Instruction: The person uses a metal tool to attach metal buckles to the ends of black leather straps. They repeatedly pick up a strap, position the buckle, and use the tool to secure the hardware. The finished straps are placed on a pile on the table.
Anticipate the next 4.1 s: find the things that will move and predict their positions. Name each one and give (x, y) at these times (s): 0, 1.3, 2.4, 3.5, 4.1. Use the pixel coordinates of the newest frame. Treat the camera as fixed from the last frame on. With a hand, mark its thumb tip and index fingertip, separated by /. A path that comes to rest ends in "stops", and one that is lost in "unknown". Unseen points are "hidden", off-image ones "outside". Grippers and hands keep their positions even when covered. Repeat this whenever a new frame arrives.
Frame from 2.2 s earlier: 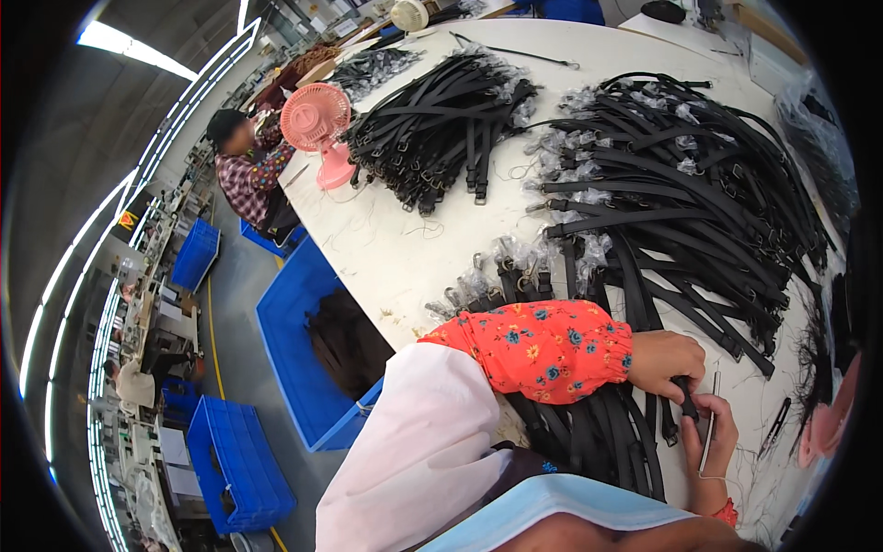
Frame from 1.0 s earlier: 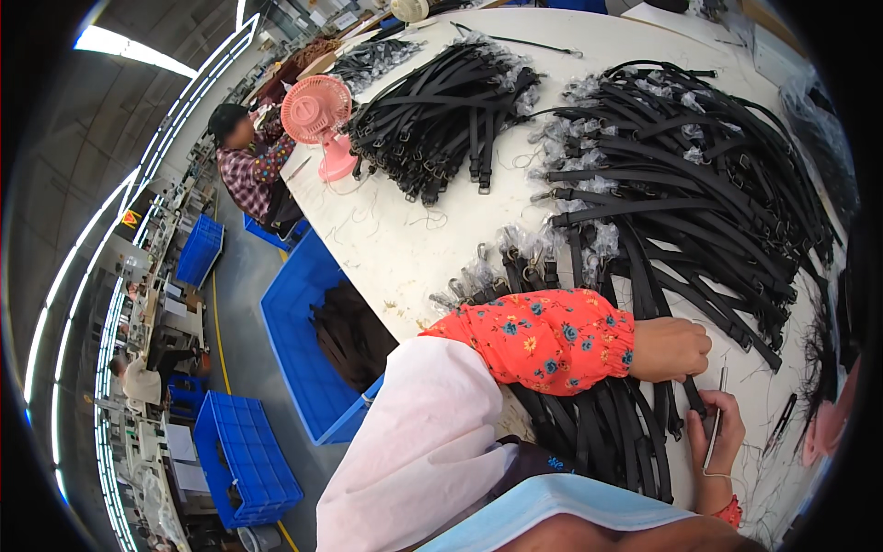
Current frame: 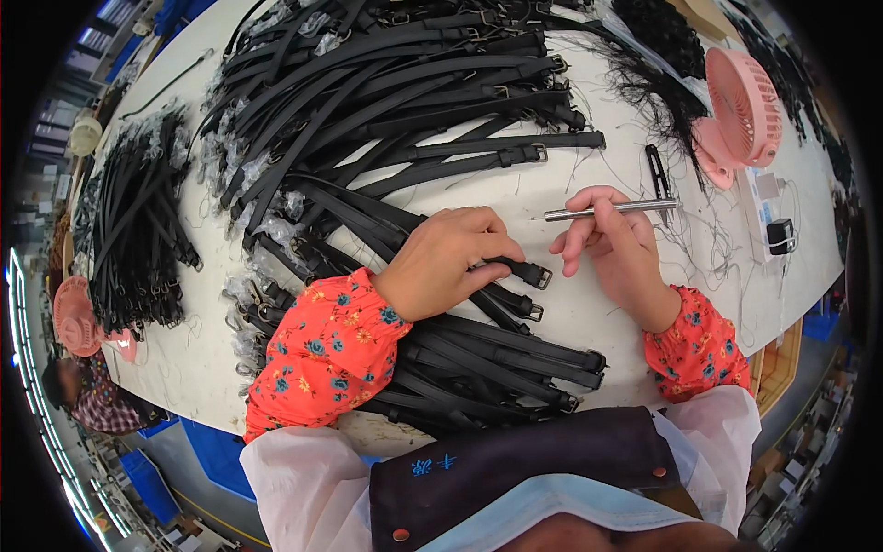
corded silver pen-shaped tool: (610, 208) (590, 233) (587, 242) stops
black leather strap with buckle: (513, 268) (509, 265) (529, 238) (534, 245) (529, 245)
left hand: (502, 278)/(517, 257) (496, 236)/(496, 233) (514, 249)/(515, 234) (513, 244)/(506, 231) (518, 240)/(505, 231)
right hand: (603, 199)/(566, 207) (569, 230)/(543, 248) (562, 254)/(550, 230) stops

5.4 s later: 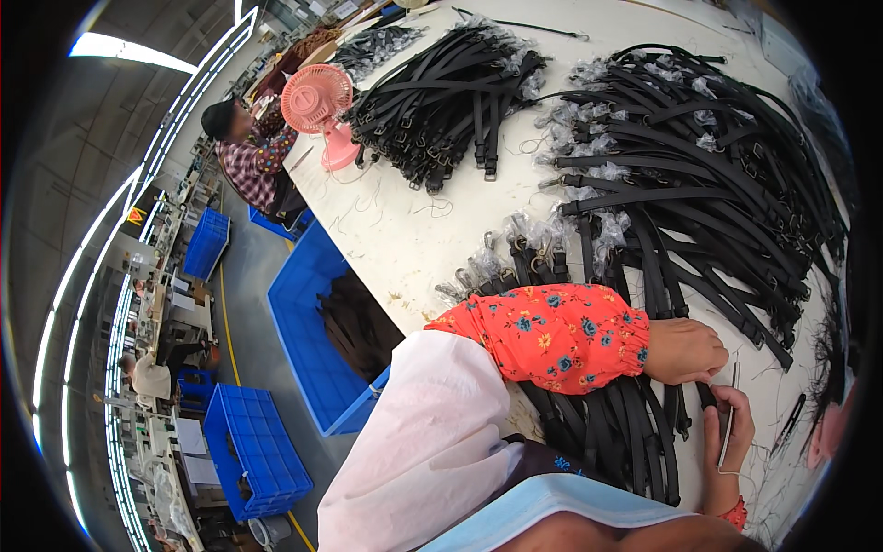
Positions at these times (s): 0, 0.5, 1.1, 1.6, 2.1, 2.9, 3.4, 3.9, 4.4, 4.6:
corded silver pen-shaped tool: hidden (728, 421) (730, 420) (752, 413) (741, 414) (745, 418) (747, 378) (717, 420) stops
black leather strap with buckle: (706, 288) (706, 288) (706, 288) (706, 288) (706, 288) (706, 288) (698, 297) (708, 390) (693, 356) (705, 386)
left hand: (702, 383)/(703, 370) (702, 383)/(703, 371) (700, 387)/(702, 373) (697, 375)/(698, 366) (694, 374)/(698, 367) (697, 370)/(701, 363) (652, 398)/(650, 390) (687, 380)/(705, 372) (678, 345)/(697, 335) (683, 381)/(701, 374)

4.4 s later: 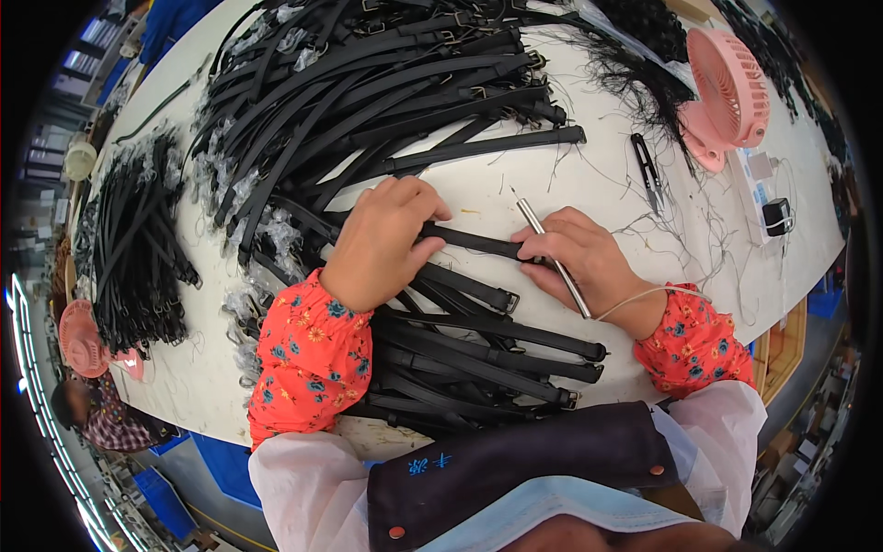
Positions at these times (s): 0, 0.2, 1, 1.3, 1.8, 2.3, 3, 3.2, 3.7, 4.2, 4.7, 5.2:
corded silver pen-shaped tool: (553, 257) (550, 257) (590, 208) (583, 213) (573, 222) (579, 215) (572, 212) (571, 214) (570, 215) (570, 216) (579, 216) (590, 230)
black leather strap with buckle: (462, 239) (503, 248) (510, 250) (513, 252) (514, 253) (510, 250) (502, 262) (502, 262) (502, 263) (502, 263) (487, 254) (508, 248)
left hand: (439, 244)/(445, 219) (480, 263)/(489, 242) (479, 256)/(487, 250) (483, 251)/(488, 245) (486, 249)/(486, 243) (486, 243)/(488, 234) (489, 244)/(487, 233) (489, 244)/(487, 233) (489, 244)/(486, 235) (489, 244)/(487, 233) (472, 263)/(478, 235) (480, 258)/(481, 244)
right hand: (531, 266)/(530, 253) (530, 266)/(527, 251) (574, 201)/(540, 203) (564, 209)/(536, 237) (549, 219)/(526, 242) (559, 207)/(534, 239) (554, 204)/(529, 239) (552, 206)/(528, 241) (549, 210)/(526, 241) (550, 209)/(527, 240) (558, 213)/(528, 217) (561, 232)/(534, 233)

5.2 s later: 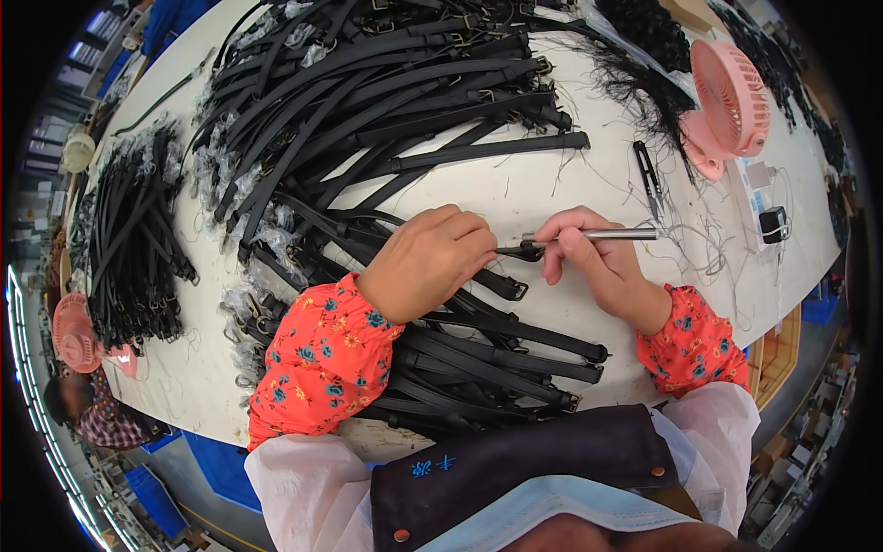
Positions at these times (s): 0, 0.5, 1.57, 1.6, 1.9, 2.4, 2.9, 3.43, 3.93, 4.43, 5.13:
corded silver pen-shaped tool: (593, 235) (589, 248) (586, 255) (586, 254) (587, 255) (594, 253) (587, 254) (583, 247) (583, 255) (580, 255) (585, 236)
right hand: (566, 236)/(538, 236) (555, 248)/(534, 252) (549, 256)/(533, 259) (549, 256)/(533, 259) (549, 258)/(532, 259) (556, 252)/(540, 248) (552, 254)/(534, 249) (546, 251)/(530, 251) (543, 255)/(531, 255) (540, 258)/(529, 256) (558, 235)/(535, 223)

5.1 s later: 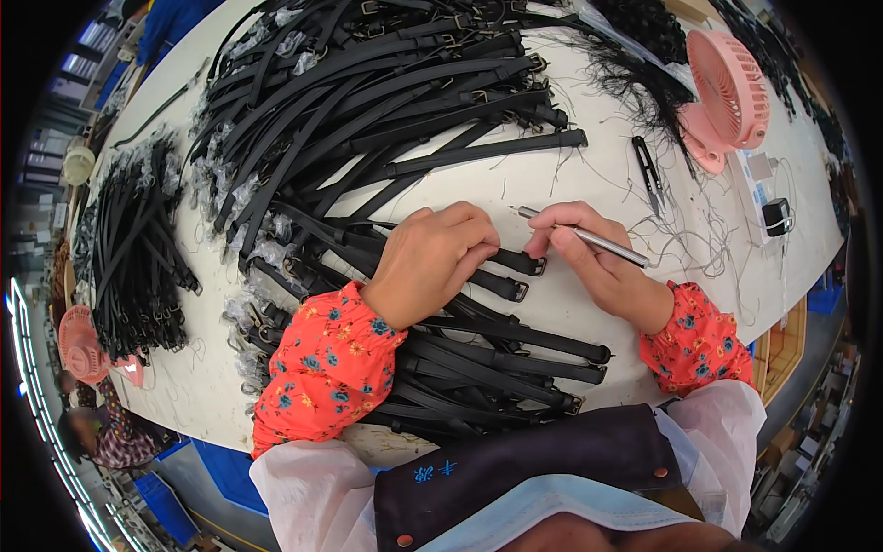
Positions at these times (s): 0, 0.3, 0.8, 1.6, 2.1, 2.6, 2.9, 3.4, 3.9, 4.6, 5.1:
corded silver pen-shaped tool: (585, 236) (592, 229) (588, 221) (583, 227) (581, 230) (578, 230) (579, 230) (581, 231) (601, 177) (590, 262) (648, 238)
black leather strap with buckle: (446, 157) (446, 157) (446, 157) (446, 157) (446, 157) (446, 157) (446, 157) (446, 157) (442, 168) (415, 221) (426, 225)
left hand: (484, 253)/(490, 244) (486, 253)/(496, 239) (494, 252)/(496, 244) (490, 243)/(488, 234) (485, 260)/(488, 251) (487, 252)/(489, 244) (488, 252)/(489, 244) (484, 244)/(486, 233) (471, 314)/(465, 302) (524, 263)/(526, 254) (538, 269)/(537, 255)
right hand: (557, 236)/(534, 224) (568, 229)/(542, 224) (568, 217)/(541, 235) (560, 224)/(535, 243) (561, 226)/(534, 248) (556, 230)/(532, 249) (555, 230)/(532, 250) (559, 229)/(535, 243) (578, 182)/(576, 161) (566, 277)/(565, 252) (632, 233)/(602, 236)

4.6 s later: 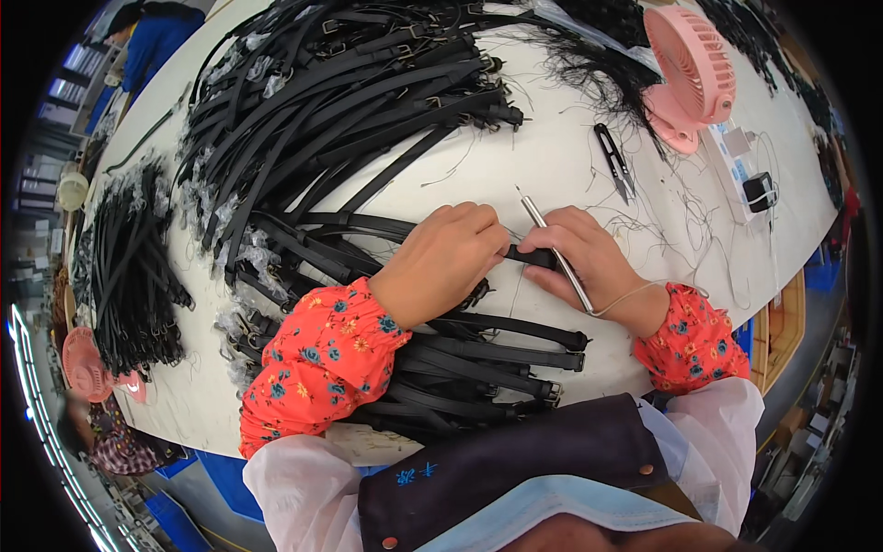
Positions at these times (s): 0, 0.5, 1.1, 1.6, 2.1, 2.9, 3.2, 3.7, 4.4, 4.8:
corded silver pen-shaped tool: (557, 254) (613, 224) (593, 235) (596, 232) (596, 234) (603, 224) (605, 222) (613, 216) (591, 236) (588, 236)
left hand: (492, 261)/(493, 251) (506, 265)/(503, 252) (508, 263)/(502, 252) (511, 258)/(508, 246) (507, 253)/(504, 247) (497, 266)/(497, 258) (508, 278)/(513, 252) (515, 282)/(517, 267) (506, 259)/(504, 255) (508, 261)/(502, 257)
right hand: (536, 271)/(530, 246) (596, 221)/(566, 227) (570, 236)/(548, 252) (574, 229)/(551, 247) (572, 232)/(548, 247) (587, 219)/(557, 225) (590, 216)/(559, 224) (604, 204)/(568, 218) (573, 233)/(549, 256) (568, 232)/(546, 255)

